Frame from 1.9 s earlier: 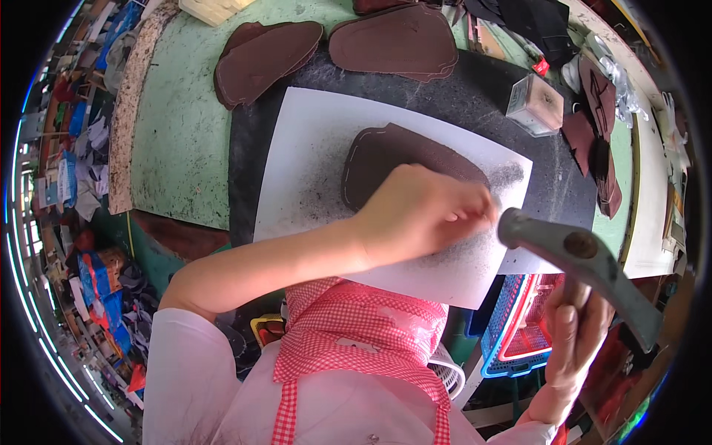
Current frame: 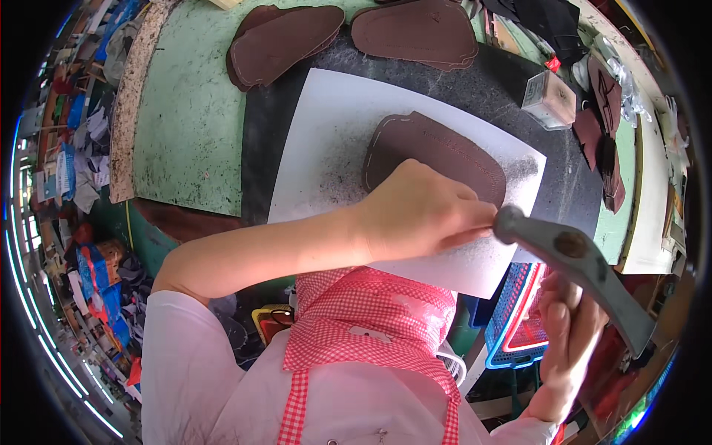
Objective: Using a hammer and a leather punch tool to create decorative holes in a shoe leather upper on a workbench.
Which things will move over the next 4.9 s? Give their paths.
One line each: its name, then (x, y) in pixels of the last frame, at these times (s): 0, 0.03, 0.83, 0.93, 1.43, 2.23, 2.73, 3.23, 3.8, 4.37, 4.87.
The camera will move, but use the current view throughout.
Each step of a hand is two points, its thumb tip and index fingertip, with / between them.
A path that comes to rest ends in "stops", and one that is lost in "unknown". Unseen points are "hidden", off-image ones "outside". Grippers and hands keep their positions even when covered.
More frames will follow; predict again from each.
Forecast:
metal hammer with wooden handle: (570, 249) (577, 247) (592, 241) (656, 267) (632, 293) (553, 252) (611, 244) (668, 290) (545, 222) (670, 251) (674, 279)
thin metal leather punch: (487, 227) (492, 218) (481, 211) (485, 194) (487, 219) (468, 229) (450, 193) (446, 192) (439, 224) (428, 184) (430, 196)
left hand: (480, 226)/(479, 215) (476, 226)/(477, 215) (468, 229)/(469, 217) (469, 222)/(472, 213) (462, 231)/(469, 218) (454, 229)/(449, 222) (438, 220)/(440, 207) (433, 215)/(438, 209) (416, 224)/(419, 214) (415, 210)/(420, 203) (406, 219)/(414, 205)
right hand: (458, 313)/(464, 307) (560, 299)/(556, 275) (571, 296)/(567, 268) (603, 312)/(593, 312) (555, 326)/(565, 313) (523, 311)/(540, 276) (558, 309)/(558, 271) (571, 353)/(562, 343) (539, 295)/(536, 274) (598, 332)/(581, 328) (542, 356)/(545, 350)

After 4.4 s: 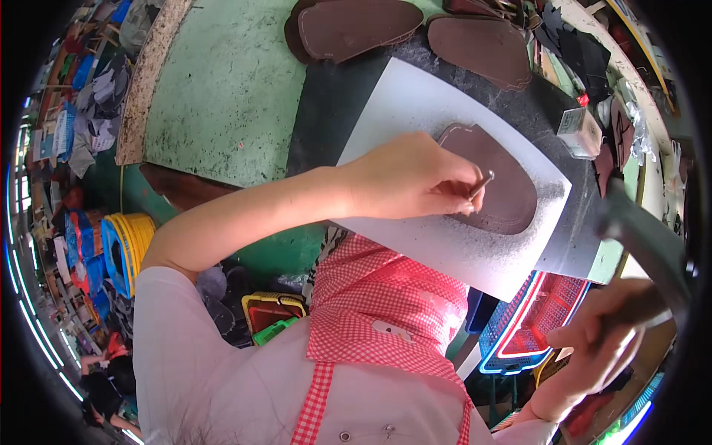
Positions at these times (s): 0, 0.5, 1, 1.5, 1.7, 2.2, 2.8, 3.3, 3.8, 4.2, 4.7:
metal hammer with wooden handle: (662, 258) (665, 277) (575, 244) (596, 236) (661, 259) (609, 259) (540, 238) (559, 207) (489, 51) (491, 199) (560, 236)
thin metal leather punch: (479, 187) (479, 198) (469, 214) (458, 171) (443, 135) (452, 178) (468, 126) (426, 39) (507, 52) (557, 69) (601, 91)
brown leather shoe upper: (485, 179) (485, 179) (485, 179) (485, 179) (485, 179) (485, 179) (485, 179) (438, 104) (337, 31) stops
brown leather shoe upper: (481, 49) (481, 49) (481, 49) (481, 49) (481, 49) (481, 49) (481, 49) (481, 49) (471, 48) (482, 156) (486, 164)
left hand: (467, 209)/(470, 203) (455, 216)/(463, 205) (441, 214)/(445, 205) (446, 196)/(451, 191) (449, 168)/(455, 163) (442, 202)/(449, 195) (475, 146)/(476, 143) (429, 76)/(431, 75) (434, 318)/(453, 313) (460, 306)/(477, 305) (599, 112)/(598, 107)
right hand: (610, 316)/(592, 318) (569, 336)/(568, 333) (565, 298)/(556, 277) (580, 287)/(571, 261) (589, 335)/(583, 339) (559, 315)/(546, 301) (534, 267)/(532, 256) (540, 224)/(547, 223) (525, 84)/(527, 68) (526, 216)/(529, 187) (550, 253)/(552, 254)

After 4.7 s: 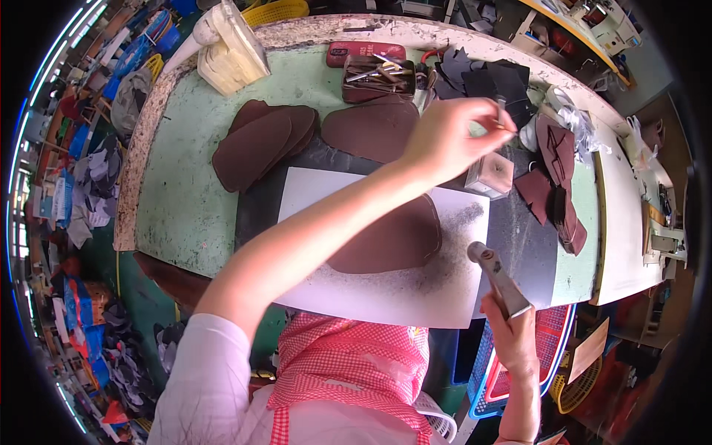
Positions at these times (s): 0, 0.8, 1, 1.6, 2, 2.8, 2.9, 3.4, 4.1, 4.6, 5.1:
metal hammer with wooden handle: (498, 280) (554, 268) (642, 266) (644, 274) (549, 344) (464, 329) (464, 330) (470, 335) (487, 281) (496, 281) (500, 272)
thin metal leather punch: (500, 120) (395, 173) (397, 183) (404, 172) (424, 189) (414, 186) (419, 170) (347, 212) (463, 152) (440, 157) (431, 226)
brown leather shoe upper: (389, 236) (389, 236) (389, 236) (389, 236) (389, 236) (390, 235) (414, 178) (389, 228) stops
left hand: (502, 143)/(501, 138) (401, 190)/(408, 182) (401, 195)/(407, 189) (412, 196)/(416, 190) (413, 208)/(413, 201) (397, 215)/(386, 197) (400, 200)/(393, 185) (347, 250)/(345, 224) (456, 168)/(456, 155) (449, 166)/(452, 163) (429, 250)/(435, 242)
right hand: (489, 300)/(494, 299) (530, 297)/(519, 277) (601, 313)/(594, 306) (601, 316)/(588, 313) (521, 347)/(536, 342) (452, 351)/(462, 344) (451, 352)/(461, 345) (456, 357)/(467, 352) (477, 313)/(479, 303) (481, 312)/(482, 308) (494, 314)/(492, 292)

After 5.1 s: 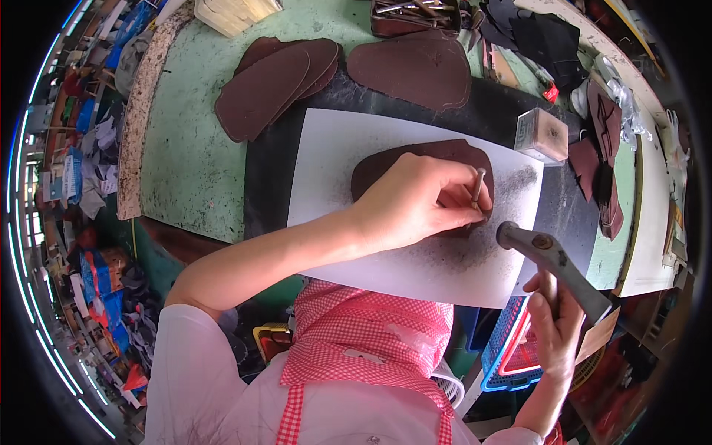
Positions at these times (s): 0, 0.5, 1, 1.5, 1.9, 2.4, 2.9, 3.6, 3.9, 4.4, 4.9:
metal hammer with wooden handle: (545, 251) (568, 258) (586, 270) (566, 242) (569, 240) (642, 268) (661, 288) (539, 244) (652, 278) (627, 284) (537, 228)
thin metal leather punch: (477, 189) (486, 230) (489, 235) (475, 220) (470, 216) (463, 198) (462, 199) (455, 229) (452, 200) (456, 210) (436, 226)
left hand: (473, 217)/(480, 208) (472, 237)/(479, 223) (469, 233)/(477, 225) (459, 229)/(470, 218) (451, 231)/(463, 216) (449, 220)/(456, 212) (451, 225)/(453, 218) (437, 226)/(441, 219) (442, 223)/(447, 214) (434, 226)/(440, 214) (422, 226)/(426, 213)
right hand: (533, 299)/(533, 272) (554, 308)/(555, 285) (544, 327)/(539, 306) (548, 308)/(557, 272) (554, 304)/(552, 296) (579, 327)/(569, 289) (585, 350)/(601, 341) (527, 316)/(530, 298) (572, 368)/(559, 345) (544, 327)/(541, 298) (522, 299)/(520, 294)

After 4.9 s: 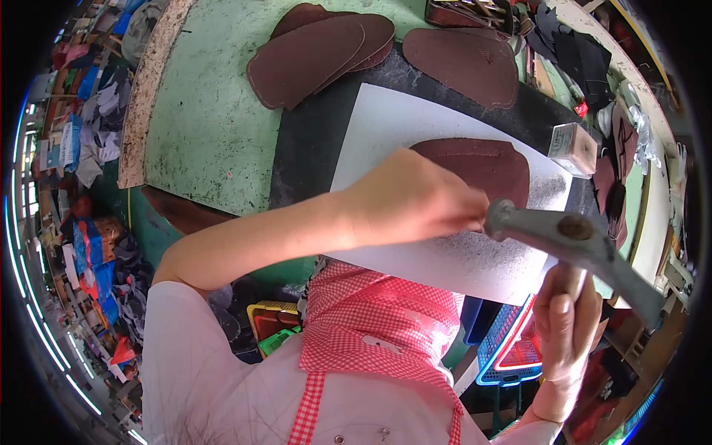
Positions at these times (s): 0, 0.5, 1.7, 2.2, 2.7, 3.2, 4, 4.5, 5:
metal hammer with wooden handle: (573, 236) (644, 250) (659, 271) (652, 280) (577, 257) (555, 273) (594, 277) (628, 283) (652, 320)
thin metal leather punch: (481, 221) (476, 181) (466, 188) (471, 198) (575, 112) (545, 154) (511, 207) (508, 210) (503, 205)
left hand: (467, 220)/(472, 207) (461, 208)/(466, 201) (451, 214)/(454, 201) (441, 207)/(451, 199) (568, 127)/(567, 123) (554, 170)/(551, 166) (498, 235)/(508, 228) (498, 233)/(503, 225) (491, 226)/(493, 222)
right hand: (557, 299)/(550, 294) (581, 311)/(565, 308) (595, 330)/(567, 304) (570, 340)/(565, 323) (562, 294)/(559, 275) (544, 307)/(541, 295) (583, 324)/(574, 298) (592, 329)/(582, 303) (594, 370)/(586, 367)

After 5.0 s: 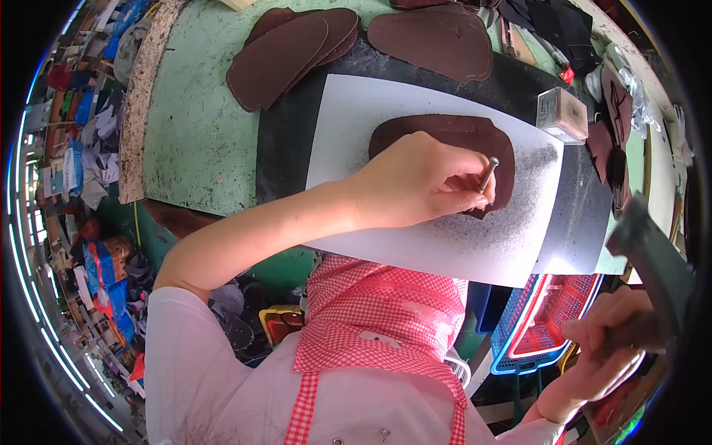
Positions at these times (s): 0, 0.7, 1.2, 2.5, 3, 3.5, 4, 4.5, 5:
metal hammer with wooden handle: (665, 287) (661, 277) (571, 248) (669, 296) (558, 246) (563, 223) (650, 253) (667, 266) (638, 266)
thin metal leather punch: (486, 178) (480, 176) (483, 219) (460, 169) (458, 215) (454, 202) (453, 168) (436, 162) (446, 181)
left hand: (475, 202)/(478, 197) (473, 198)/(479, 197) (463, 211)/(471, 206) (451, 196)/(456, 193) (449, 213)/(449, 205) (441, 211)/(442, 198) (437, 197)/(445, 189) (430, 186)/(436, 182) (425, 202)/(437, 193)
right hand: (605, 350)/(597, 346) (605, 305)/(593, 297) (553, 309)/(557, 289) (595, 348)/(600, 337) (541, 305)/(541, 293) (537, 294)/(531, 257) (549, 347)/(552, 335) (584, 353)/(587, 354) (577, 368)/(567, 348)

